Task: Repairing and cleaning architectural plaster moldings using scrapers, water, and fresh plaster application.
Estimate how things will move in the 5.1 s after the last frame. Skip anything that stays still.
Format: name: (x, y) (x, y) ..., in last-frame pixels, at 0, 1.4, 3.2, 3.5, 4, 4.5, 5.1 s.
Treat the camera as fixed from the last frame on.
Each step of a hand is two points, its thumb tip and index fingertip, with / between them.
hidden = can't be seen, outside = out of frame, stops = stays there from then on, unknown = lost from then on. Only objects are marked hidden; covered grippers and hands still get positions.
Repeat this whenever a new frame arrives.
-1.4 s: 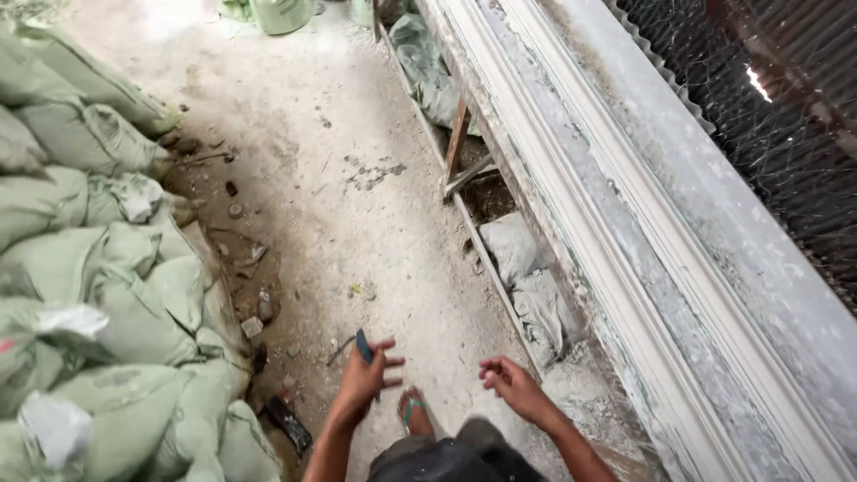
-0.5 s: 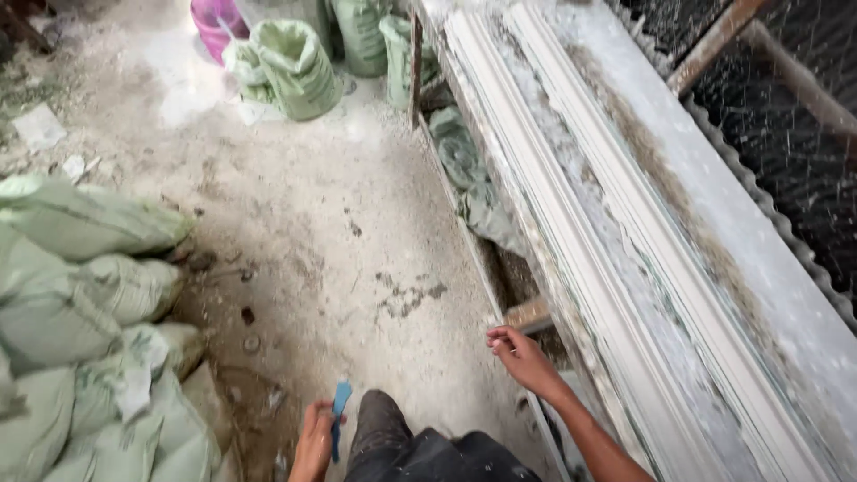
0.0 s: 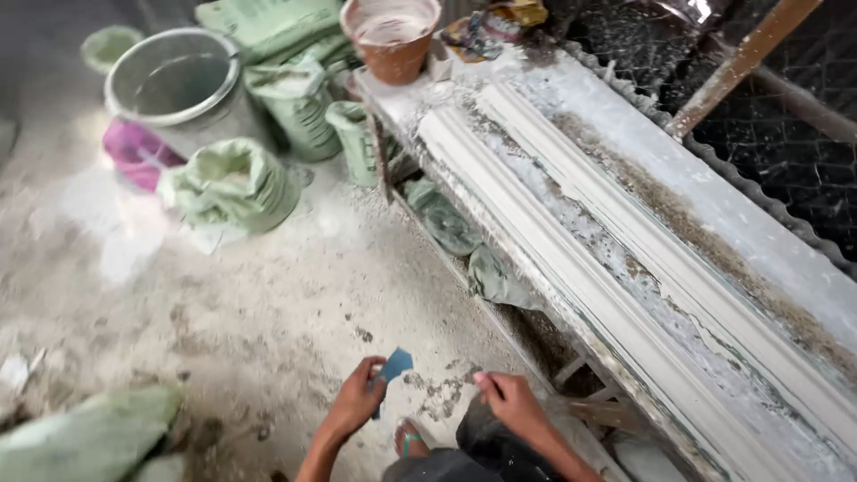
flat blue profile scraper: (392, 370) (486, 58) outside stops
blue printed shirt: hidden outside (617, 44) (579, 27) (580, 12) (637, 58) outside
left hand: (383, 379)/(383, 362) (488, 77)/(483, 79) (524, 65)/(533, 57) (505, 97)/(511, 82) (586, 9)/outside (591, 12)/outside outside
right hand: (478, 378)/(485, 391) (550, 143)/(548, 148) unknown

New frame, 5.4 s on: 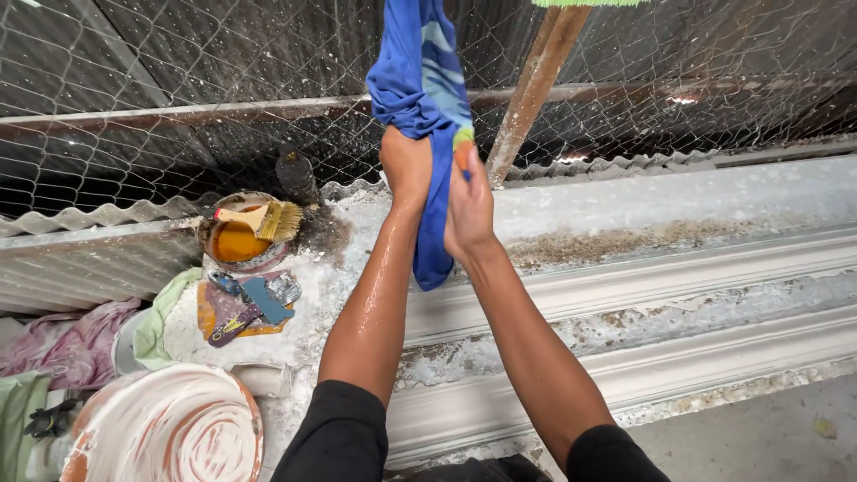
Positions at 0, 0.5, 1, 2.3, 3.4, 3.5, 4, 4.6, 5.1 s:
blue printed shirt: (422, 107) (408, 184) (500, 250) (389, 149) (408, 163) (411, 174) (394, 182) (434, 176) (373, 250)
left hand: (437, 124)/(424, 127) (387, 141)/(378, 139) (436, 186)/(438, 170) (417, 174)/(413, 166) (423, 210)/(430, 203) (409, 208)/(424, 198) (388, 226)/(408, 219) (485, 267)/(476, 222) (395, 130)/(429, 101)
right hand: (476, 155)/(436, 136) (545, 130)/(524, 118) (505, 82)/(479, 35) (448, 235)/(453, 185) (406, 283)/(412, 224) (424, 287)/(416, 231) (403, 305)/(393, 251) (448, 244)/(432, 219) (413, 250)/(404, 232)

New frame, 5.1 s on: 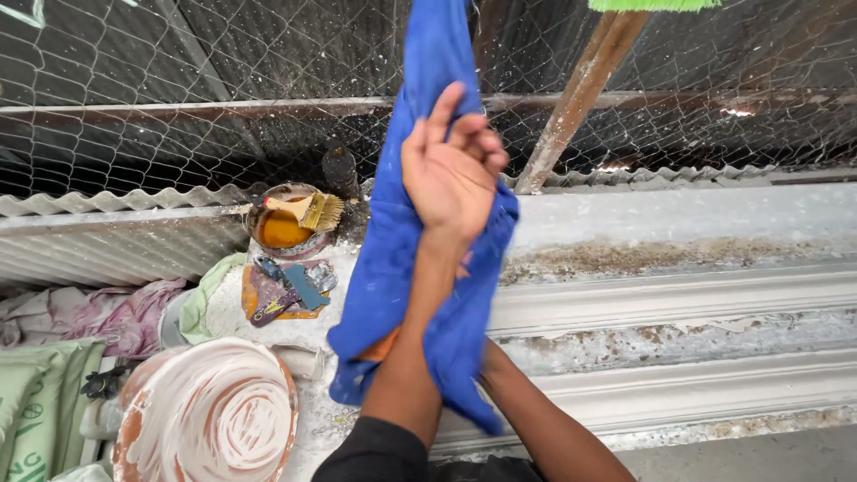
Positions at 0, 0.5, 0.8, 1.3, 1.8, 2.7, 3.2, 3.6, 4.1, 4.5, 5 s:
blue printed shirt: (408, 241) (435, 146) (447, 146) (451, 204) (437, 169) (469, 137) (437, 158) (449, 153) (450, 161) (470, 173) (453, 162)
left hand: (443, 121)/(479, 95) (422, 142)/(445, 130) (465, 192)/(467, 159) (387, 113)/(375, 95) (455, 134)/(426, 99) (424, 201)/(461, 171) (401, 192)/(465, 176) (496, 246)/(476, 209) (447, 225)/(436, 170) (471, 248)/(479, 208) (485, 265)/(471, 227)
right hand: (448, 243)/(439, 226) (440, 231)/(435, 219) (481, 190)/(468, 177) (415, 282)/(419, 255) (413, 218)/(413, 196) (468, 171)/(455, 159) (465, 183)/(455, 178) (484, 183)/(472, 177) (462, 214)/(456, 194) (499, 227)/(479, 218) (476, 196)/(466, 197)

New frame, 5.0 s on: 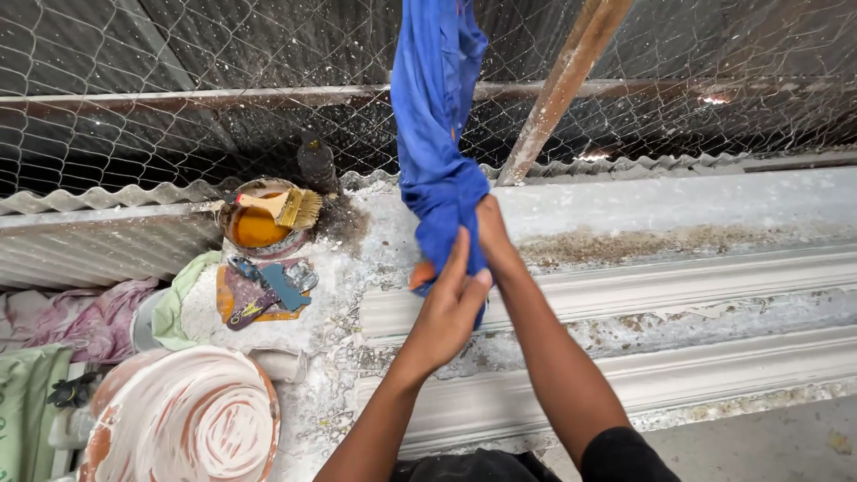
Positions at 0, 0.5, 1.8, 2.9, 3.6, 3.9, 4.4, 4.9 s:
blue printed shirt: (439, 161) (432, 167) (438, 217) (451, 197) (421, 202) (458, 176) (441, 105) outside
left hand: (474, 269)/(459, 229) (430, 251)/(441, 232) (488, 233)/(472, 210) (450, 198)/(444, 192) (433, 253)/(421, 233) (479, 288)/(473, 246) (445, 159)/(435, 120) outside
right hand: (464, 195)/(453, 195) (444, 265)/(439, 246) (540, 133)/(532, 118) (448, 243)/(449, 203) (432, 220)/(405, 225) (461, 209)/(452, 197) (483, 257)/(463, 215) outside

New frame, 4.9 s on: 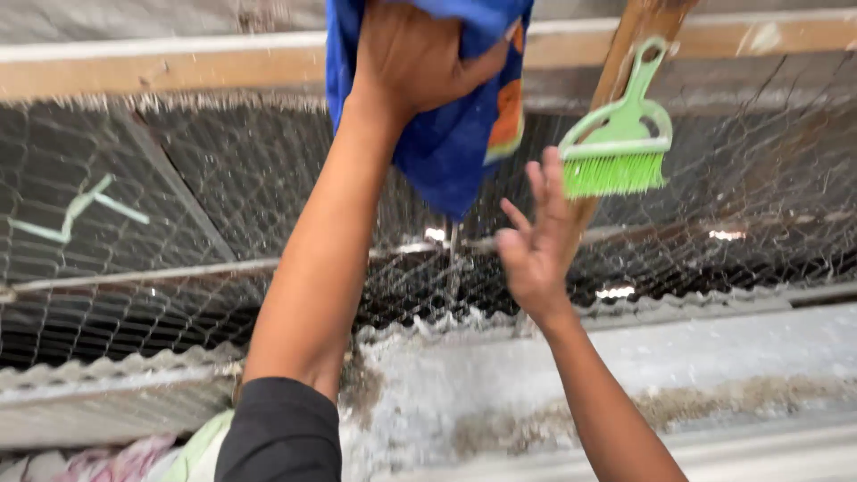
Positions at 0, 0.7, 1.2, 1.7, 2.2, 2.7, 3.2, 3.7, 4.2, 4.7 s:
blue printed shirt: (442, 120) (456, 159) hidden hidden hidden hidden hidden hidden hidden hidden
small white plastic scoop cup: outside outside outside outside hidden hidden hidden outside (329, 473) outside
left hand: (494, 42)/(465, 4) (435, 293)/(421, 256) outside outside outside outside outside outside outside outside
right hand: (512, 232)/(558, 170) (468, 360)/(471, 333) outside outside outside outside outside outside outside outside

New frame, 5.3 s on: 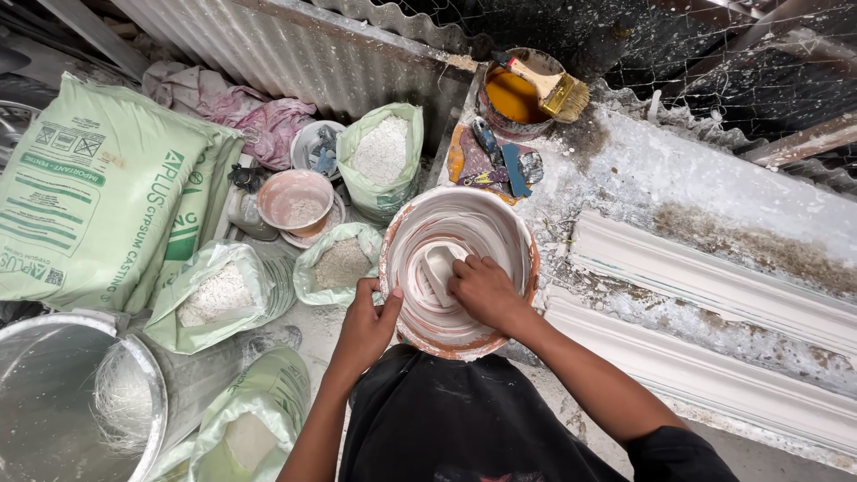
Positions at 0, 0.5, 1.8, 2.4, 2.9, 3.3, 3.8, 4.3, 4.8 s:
plaster-coated orange mixing bucket: (459, 273) (456, 274) (366, 110) (380, 118) (374, 135) stops
small white plastic scoop cup: (441, 273) (445, 281) (375, 156) stops
purple-handled putty knife: (494, 175) (494, 175) (494, 175) (494, 175) (494, 175) (497, 173) (500, 248) (544, 264) (560, 282)
blue-and-black-handled putty knife: (487, 143) (487, 143) (487, 143) (487, 143) (487, 143) (487, 143) (487, 143) (487, 143) (483, 167)
left hand: (400, 291)/(387, 290) (388, 287)/(381, 289) (331, 158)/(332, 167) (367, 155)/(371, 158) (403, 158)/(391, 144) (482, 182)/(492, 166) (514, 262)/(499, 246) (481, 176)/(482, 160) (474, 152)/(477, 147)
right hand: (456, 292)/(457, 290) (466, 292)/(475, 285) (466, 249)/(473, 224) (492, 280)/(496, 267) (487, 280)/(486, 266) (505, 270)/(497, 260) (510, 251)/(492, 261) (560, 277)/(549, 283) (577, 289)/(560, 295)

